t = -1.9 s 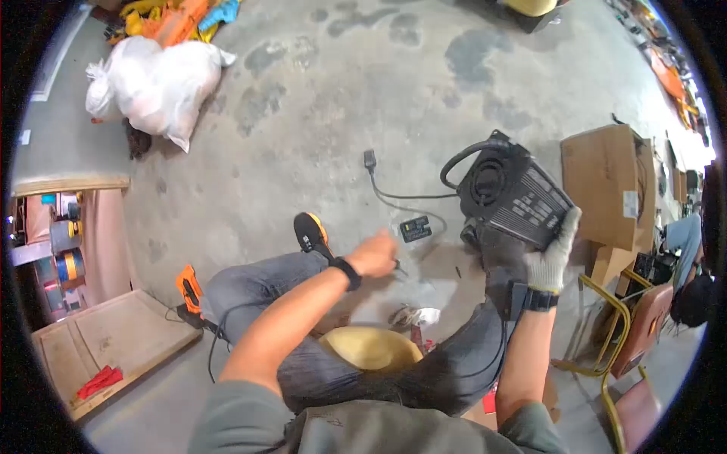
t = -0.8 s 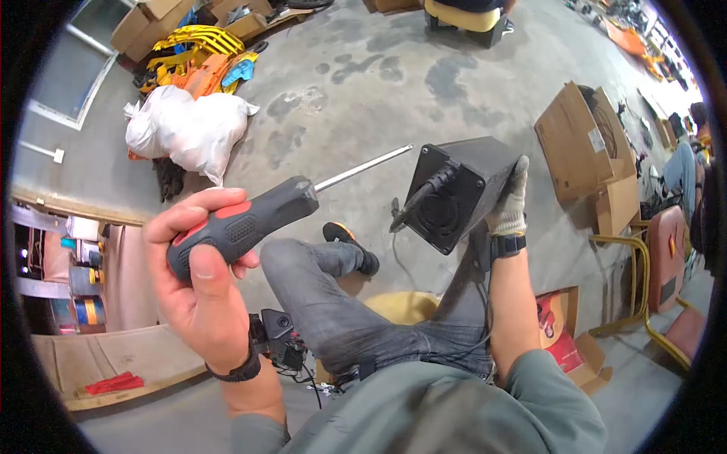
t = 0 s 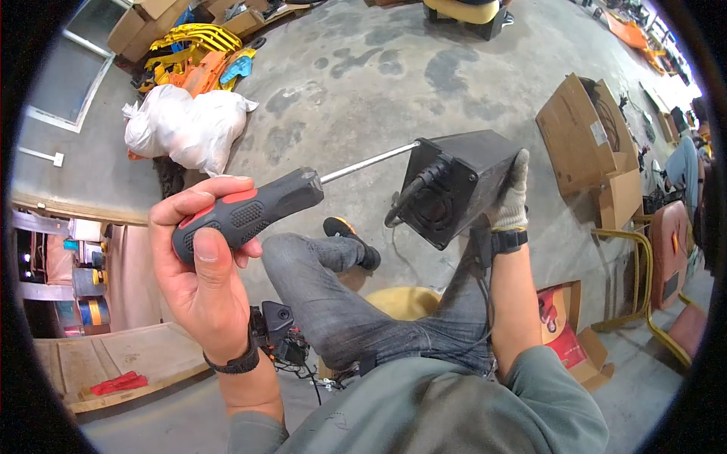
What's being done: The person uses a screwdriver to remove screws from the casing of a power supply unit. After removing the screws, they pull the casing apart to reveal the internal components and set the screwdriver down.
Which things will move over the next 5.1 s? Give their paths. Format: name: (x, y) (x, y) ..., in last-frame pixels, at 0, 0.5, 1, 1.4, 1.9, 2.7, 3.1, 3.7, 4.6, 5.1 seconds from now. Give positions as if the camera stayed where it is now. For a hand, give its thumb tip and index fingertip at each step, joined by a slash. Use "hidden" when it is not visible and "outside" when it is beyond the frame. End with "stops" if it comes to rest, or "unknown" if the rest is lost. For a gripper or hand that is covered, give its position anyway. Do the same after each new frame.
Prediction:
black and red screwdriver: (291, 194) (295, 190) (297, 191) (296, 190) (294, 190) (287, 174) (286, 165) (306, 173) (282, 193) (279, 204)
left hand: (198, 240)/(203, 191) (203, 236)/(207, 188) (203, 236)/(209, 186) (204, 236)/(208, 188) (204, 236)/(206, 188) (198, 173)/(225, 175) (222, 187)/(224, 153) (267, 195)/(265, 183) (229, 175)/(249, 191) (234, 203)/(248, 204)

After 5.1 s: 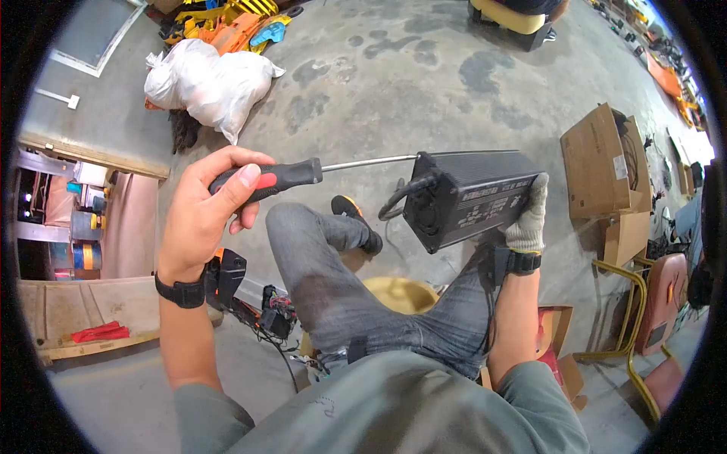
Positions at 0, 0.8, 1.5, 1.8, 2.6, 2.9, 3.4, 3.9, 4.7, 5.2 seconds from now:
black and red screwdriver: (302, 174) (318, 142) (300, 195) (323, 208) (335, 196) (330, 198) (332, 197) (324, 195) (334, 184) (338, 184)
left hand: (255, 165)/(268, 169) (279, 149)/(286, 133) (226, 221)/(243, 181) (264, 232)/(273, 193) (276, 213)/(285, 180) (270, 215)/(280, 183) (273, 214)/(283, 182) (259, 171)/(277, 196) (223, 165)/(276, 163) (295, 231)/(283, 172)

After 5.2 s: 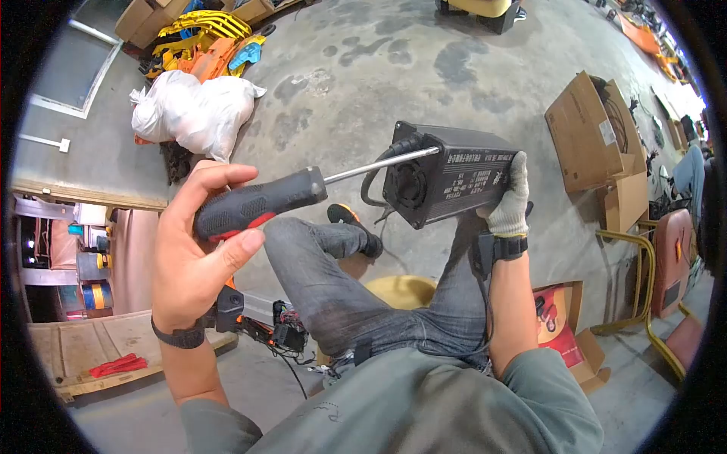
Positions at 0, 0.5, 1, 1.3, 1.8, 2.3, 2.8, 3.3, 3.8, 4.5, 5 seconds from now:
black and red screwdriver: (302, 188) (289, 177) (284, 181) (301, 176) (289, 171) (292, 172) (300, 177) (300, 178) (288, 179) (271, 221) (290, 234)
left hand: (269, 236)/(253, 185) (212, 168)/(235, 162) (178, 161)/(226, 167) (253, 218)/(243, 164) (220, 179)/(224, 144) (237, 190)/(239, 155) (265, 215)/(243, 150) (252, 205)/(264, 175) (232, 202)/(241, 169) (218, 245)/(227, 215) (244, 253)/(251, 228)

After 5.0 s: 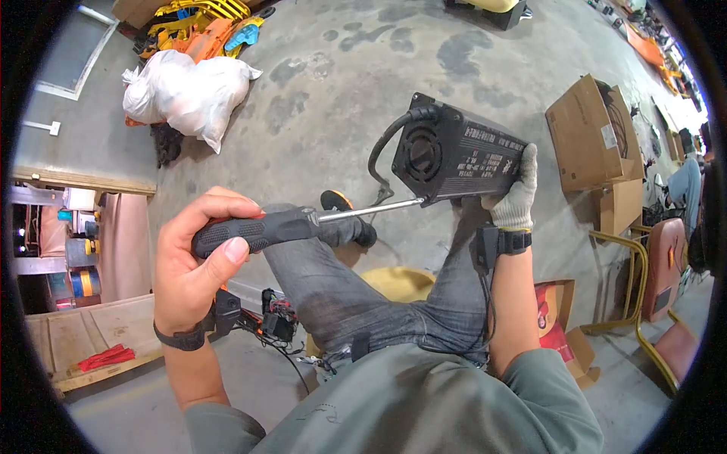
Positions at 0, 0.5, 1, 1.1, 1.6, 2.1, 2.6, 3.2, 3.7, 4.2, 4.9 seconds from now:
left hand: (244, 244)/(252, 215) (250, 242)/(256, 214) (255, 245)/(257, 210) (257, 253)/(258, 212) (249, 236)/(261, 225) (265, 246)/(249, 187) (252, 225)/(244, 188) (250, 231)/(231, 166) (234, 214)/(243, 188) (244, 212)/(240, 169) (246, 233)/(256, 204)

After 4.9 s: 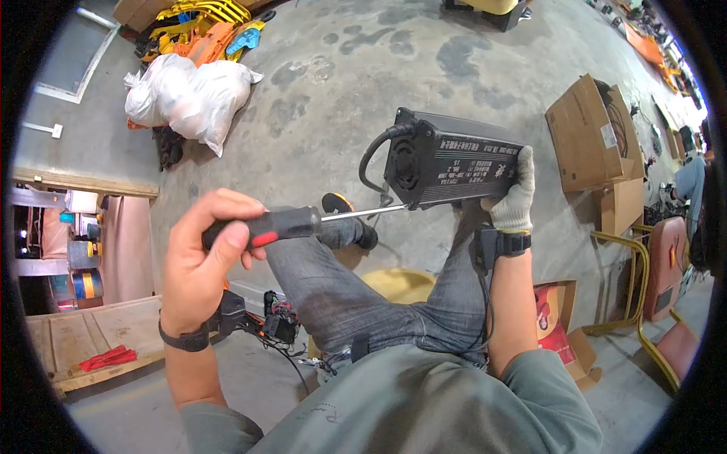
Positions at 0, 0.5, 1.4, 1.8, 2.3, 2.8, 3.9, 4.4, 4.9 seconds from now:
black and red screwdriver: (300, 222) (279, 228) (282, 187) (285, 189) (287, 191) (287, 186) (286, 190) (294, 189) (297, 191)
left hand: (245, 234)/(255, 206) (228, 234)/(232, 206) (239, 183)/(247, 175) (244, 182)/(251, 176) (234, 168)/(250, 183) (251, 198)/(249, 158) (247, 199)/(246, 155) (232, 165)/(252, 176) (264, 201)/(266, 187)

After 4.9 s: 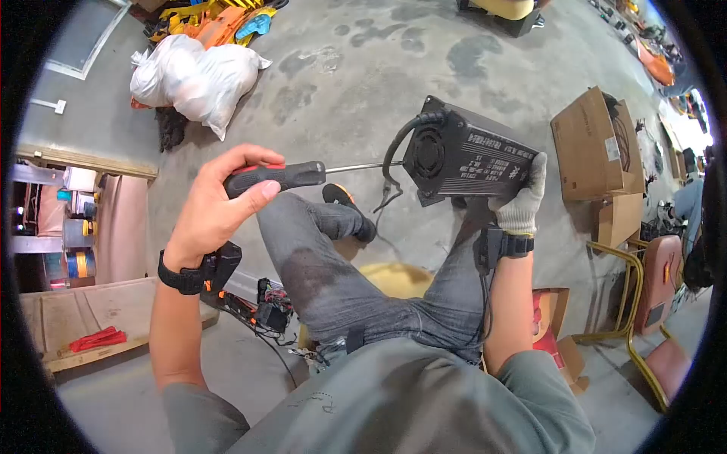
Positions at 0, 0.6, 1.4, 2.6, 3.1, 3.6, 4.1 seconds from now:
black and red screwdriver: (309, 174) (310, 170) (249, 156) (443, 111) (429, 101) (444, 109) (442, 109)
left hand: (275, 180)/(277, 168) (270, 159)/(276, 163) (232, 211)/(250, 178) (424, 143)/(414, 142) (418, 142)/(411, 138) (426, 143)/(417, 140) (426, 143)/(415, 137)

